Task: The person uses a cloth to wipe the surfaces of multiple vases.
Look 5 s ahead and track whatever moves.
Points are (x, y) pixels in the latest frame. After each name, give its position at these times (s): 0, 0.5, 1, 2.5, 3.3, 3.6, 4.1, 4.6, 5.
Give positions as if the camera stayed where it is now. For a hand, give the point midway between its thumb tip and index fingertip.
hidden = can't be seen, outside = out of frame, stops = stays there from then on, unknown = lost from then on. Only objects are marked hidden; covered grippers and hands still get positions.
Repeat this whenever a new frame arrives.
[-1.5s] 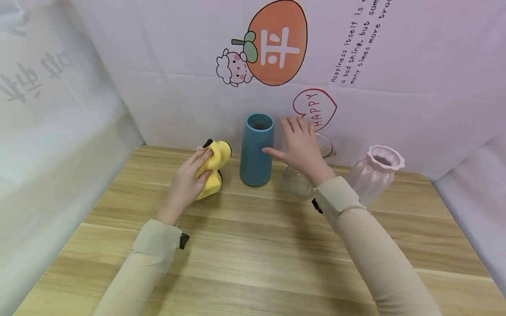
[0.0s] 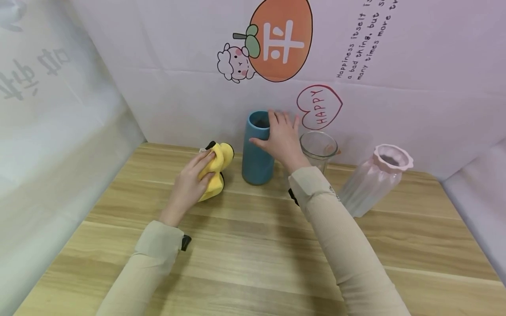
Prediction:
yellow cloth: (215, 169) (216, 169) (216, 170) (220, 169) (232, 158) (236, 153) (247, 155) (248, 157) (246, 165)
blue vase: (259, 150) (259, 150) (258, 150) (260, 166) (262, 173) (263, 175) stops
left hand: (219, 164) (221, 165) (220, 164) (225, 164) (235, 157) (240, 154) (251, 156) (253, 157) (252, 168)
right hand: (264, 125) (265, 124) (264, 125) (266, 140) (268, 150) (269, 153) (269, 154) (272, 151) (274, 151)

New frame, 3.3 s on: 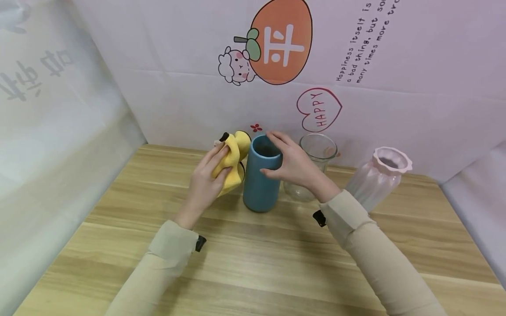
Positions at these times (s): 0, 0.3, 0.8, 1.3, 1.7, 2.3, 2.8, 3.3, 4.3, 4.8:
yellow cloth: (232, 160) (237, 155) (248, 157) (248, 159) (246, 167) (244, 170) (249, 166) (242, 185) (246, 167) (241, 179)
left hand: (235, 158) (240, 156) (252, 158) (253, 159) (253, 170) (250, 166) (258, 167) (252, 180) (255, 168) (251, 174)

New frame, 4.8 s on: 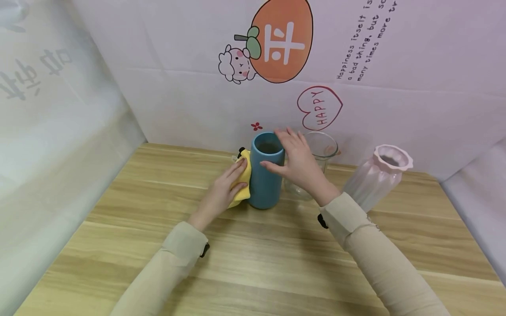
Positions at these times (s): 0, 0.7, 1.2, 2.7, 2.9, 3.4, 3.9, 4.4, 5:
yellow cloth: (242, 177) (246, 165) (241, 179) (243, 175) (245, 170) (247, 167) (244, 176) (243, 166) (248, 171)

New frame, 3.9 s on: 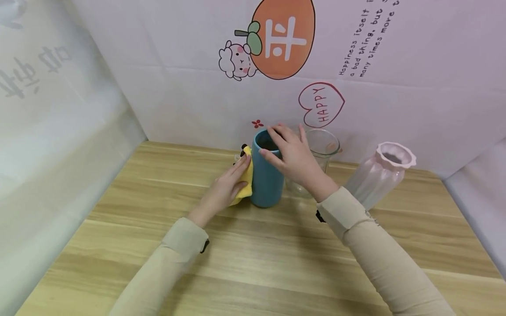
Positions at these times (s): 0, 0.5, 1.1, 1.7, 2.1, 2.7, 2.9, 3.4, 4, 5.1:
yellow cloth: (245, 174) (244, 164) (249, 169) (246, 161) (248, 162) (241, 176) (241, 166) (247, 163) (240, 180) (243, 177)

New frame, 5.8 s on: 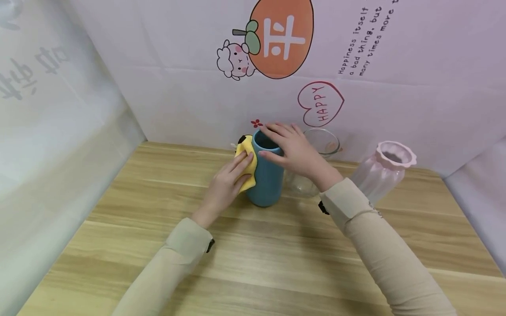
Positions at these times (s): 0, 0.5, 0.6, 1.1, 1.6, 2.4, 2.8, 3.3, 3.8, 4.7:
yellow cloth: (246, 162) (238, 167) (238, 164) (243, 163) (235, 179) (240, 163) (236, 169) (243, 160) stops
left hand: (257, 167) (249, 167) (248, 166) (253, 167) (247, 178) (251, 166) (248, 167) (254, 164) (252, 162) (257, 168)

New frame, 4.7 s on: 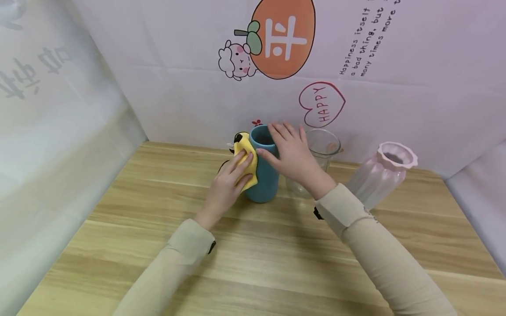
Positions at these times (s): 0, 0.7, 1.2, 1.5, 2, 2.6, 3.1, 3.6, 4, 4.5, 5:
yellow cloth: (246, 161) (241, 178) (249, 161) (246, 164) (242, 178) (247, 164) (243, 173) (249, 167) (244, 171) (239, 181) (249, 163)
left hand: (258, 168) (251, 175) (260, 166) (258, 171) (252, 182) (258, 169) (253, 176) (260, 172) (255, 175) (249, 179) (259, 167)

